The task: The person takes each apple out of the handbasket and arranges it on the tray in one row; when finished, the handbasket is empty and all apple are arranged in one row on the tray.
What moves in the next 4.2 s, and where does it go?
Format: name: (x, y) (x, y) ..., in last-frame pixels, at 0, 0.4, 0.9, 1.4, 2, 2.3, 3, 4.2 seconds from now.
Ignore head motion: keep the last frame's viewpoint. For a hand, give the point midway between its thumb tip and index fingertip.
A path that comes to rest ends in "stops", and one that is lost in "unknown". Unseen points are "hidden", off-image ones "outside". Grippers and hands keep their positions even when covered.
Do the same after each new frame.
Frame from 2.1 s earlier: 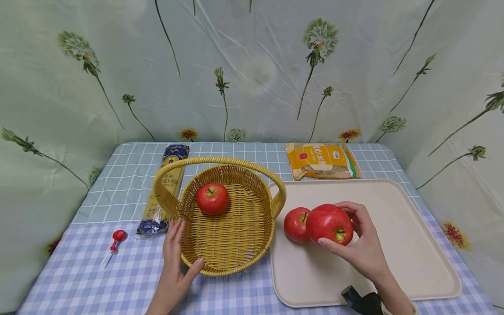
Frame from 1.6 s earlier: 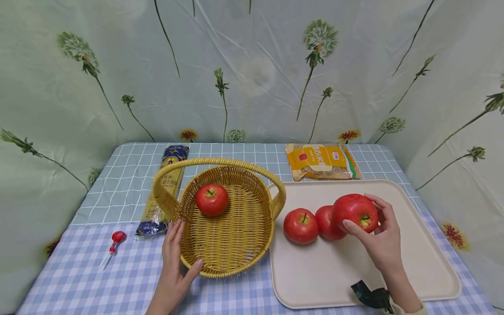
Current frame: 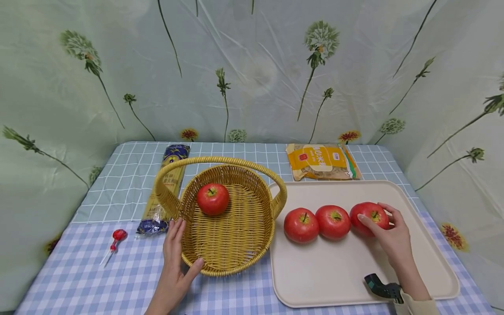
right hand: (373, 211) (371, 213) (369, 213) (368, 213) (371, 211) (372, 207) (329, 211) (219, 209)

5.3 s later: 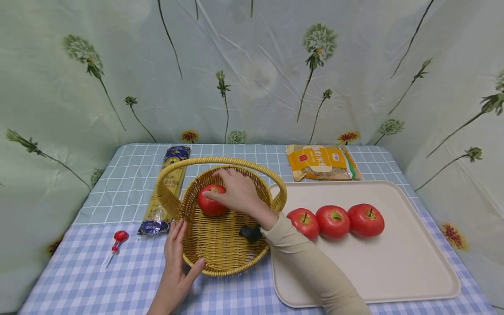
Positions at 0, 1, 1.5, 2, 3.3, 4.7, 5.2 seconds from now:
red apple: (213, 200) (213, 200) (213, 203) (216, 207) (213, 205) (258, 231) (299, 219)
right hand: (205, 186) (206, 195) (206, 199) (207, 203) (203, 206) (251, 232) (298, 216)

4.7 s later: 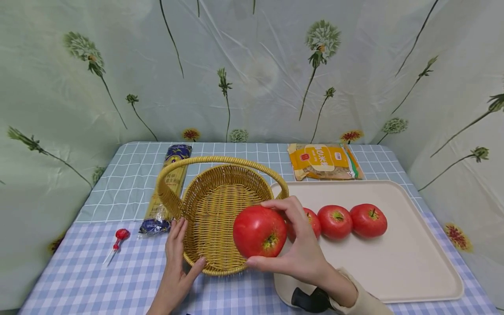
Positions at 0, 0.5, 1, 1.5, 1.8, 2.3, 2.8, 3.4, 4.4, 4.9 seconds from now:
red apple: (259, 232) (300, 219) (337, 209) (373, 201) (391, 201) (410, 204) (407, 211) (403, 215) stops
right hand: (252, 232) (300, 216) (339, 204) (377, 196) (397, 196) (417, 201) (413, 205) (409, 206) stops

